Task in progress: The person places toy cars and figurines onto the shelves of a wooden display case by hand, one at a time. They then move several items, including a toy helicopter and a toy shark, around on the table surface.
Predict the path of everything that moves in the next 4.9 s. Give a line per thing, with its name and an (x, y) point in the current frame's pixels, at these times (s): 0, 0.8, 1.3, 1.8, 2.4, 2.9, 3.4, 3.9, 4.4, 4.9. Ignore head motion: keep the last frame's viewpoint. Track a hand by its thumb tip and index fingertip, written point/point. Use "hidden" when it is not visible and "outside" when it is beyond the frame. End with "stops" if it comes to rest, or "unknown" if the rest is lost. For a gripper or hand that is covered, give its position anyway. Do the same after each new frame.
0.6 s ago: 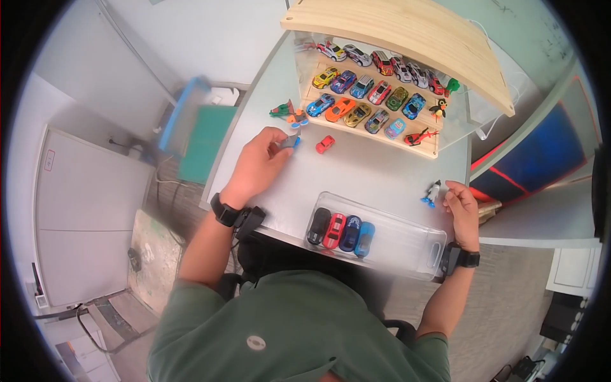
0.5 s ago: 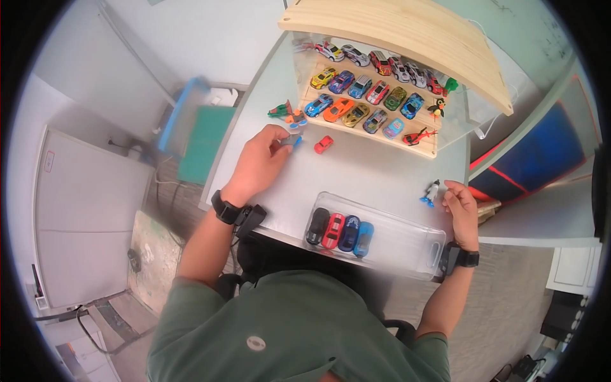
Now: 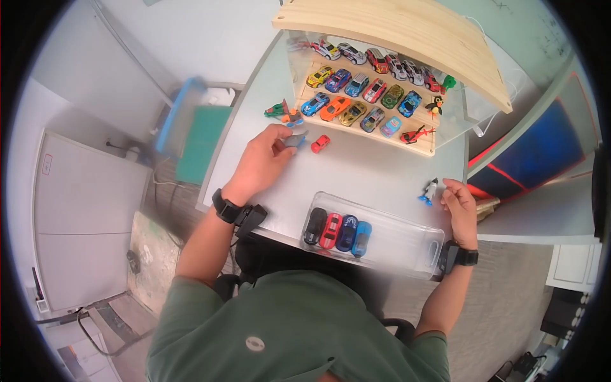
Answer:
green and red figurine: (276, 111) (276, 111) (276, 111) (276, 111) (276, 111) (276, 111) (276, 111) (279, 109) (279, 109) (259, 119)
left hand: (290, 150)/(288, 135) (290, 149)/(286, 132) (290, 146)/(286, 130) (290, 145)/(286, 132) (290, 146)/(284, 135) (291, 147)/(286, 134) (281, 137)/(276, 130) (268, 115)/(268, 104) (266, 111)/(265, 108) (241, 120)/(246, 115)

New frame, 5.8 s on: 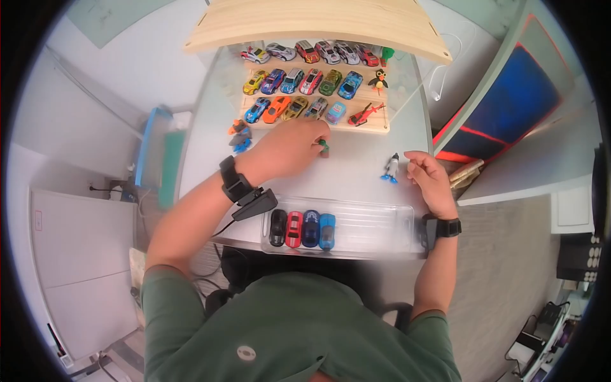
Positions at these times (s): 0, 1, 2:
green and red figurine: (324, 147) (317, 149) (376, 141)
left hand: (318, 146)/(321, 139) (242, 163)/(240, 162) (241, 162)/(238, 162)
right hand: (410, 166)/(404, 156) (343, 156)/(345, 144) (385, 135)/(391, 135)

